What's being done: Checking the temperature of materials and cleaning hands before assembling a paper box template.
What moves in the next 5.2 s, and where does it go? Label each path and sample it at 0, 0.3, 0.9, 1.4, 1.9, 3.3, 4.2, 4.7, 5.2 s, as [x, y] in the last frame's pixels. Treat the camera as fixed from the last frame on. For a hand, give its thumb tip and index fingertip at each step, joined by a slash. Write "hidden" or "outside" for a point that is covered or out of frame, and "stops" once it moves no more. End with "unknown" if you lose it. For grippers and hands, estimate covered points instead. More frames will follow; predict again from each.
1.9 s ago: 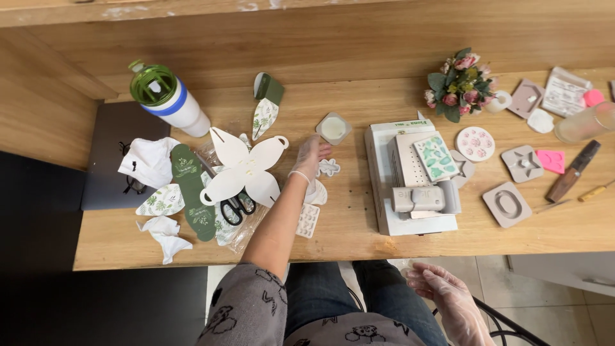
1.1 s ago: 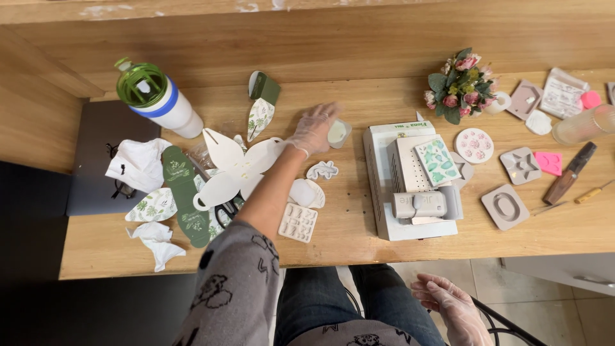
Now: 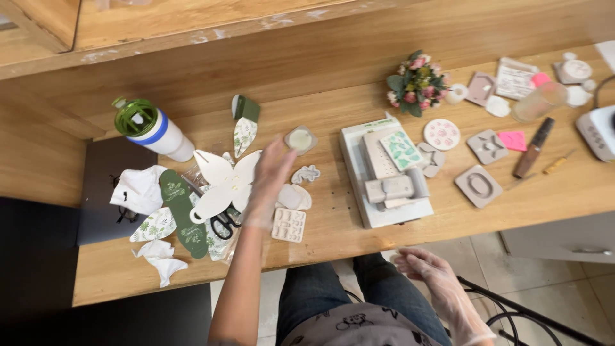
white petal-shaped paper box template: [231, 182] [231, 182] [231, 182] [231, 182] [225, 186] [237, 216] [248, 232] [256, 224] [262, 214]
left hand: [298, 152]/[280, 135] [262, 221]/[270, 214] [261, 241]/[269, 237] [265, 256]/[272, 249] [248, 214]/[258, 219] [258, 253]/[261, 250] [262, 276]/[264, 275] [221, 239]/[240, 226] [233, 235]/[241, 216]
right hand: [411, 256]/[398, 251] [452, 238]/[435, 223] [510, 128]/[510, 123] [478, 182]/[469, 170] [391, 260]/[377, 256] [379, 267]/[366, 262] [271, 228]/[274, 225] [279, 218]/[283, 219] [276, 221]/[285, 212]

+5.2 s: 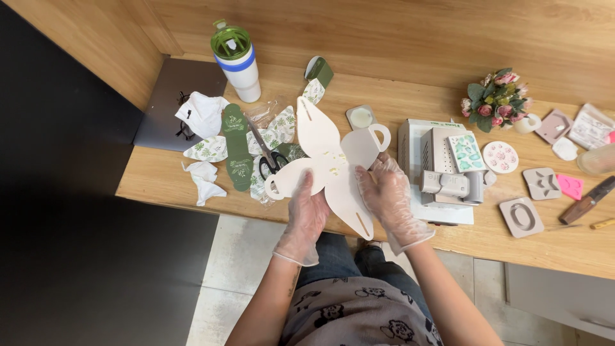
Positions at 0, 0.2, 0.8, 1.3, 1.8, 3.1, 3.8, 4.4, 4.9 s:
white petal-shaped paper box template: [332, 165] [338, 169] [359, 185] [364, 176] [371, 174] [376, 179] [381, 186] [381, 191] [385, 183]
left hand: [309, 172]/[315, 160] [313, 173]/[319, 163] [335, 173]/[342, 169] [338, 168]/[343, 166] [347, 163]/[349, 166] [360, 160]/[355, 167] [356, 172]/[356, 172] [352, 177]/[353, 172] [355, 172]/[356, 170]
right hand: [353, 172]/[362, 167] [377, 168]/[397, 140] [375, 171]/[351, 162] [388, 190]/[369, 152] [387, 200]/[371, 152] [413, 181]/[383, 159] [406, 184]/[374, 171] [409, 190]/[378, 184] [418, 193]/[388, 171]

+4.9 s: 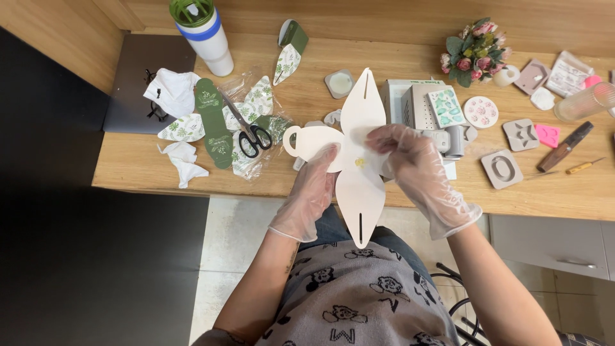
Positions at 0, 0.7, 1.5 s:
left hand: [333, 146]/[335, 144] [327, 155]/[333, 148] [323, 157]/[328, 149]
right hand: [396, 161]/[364, 141] [365, 149]/[362, 142] [371, 146]/[370, 140]

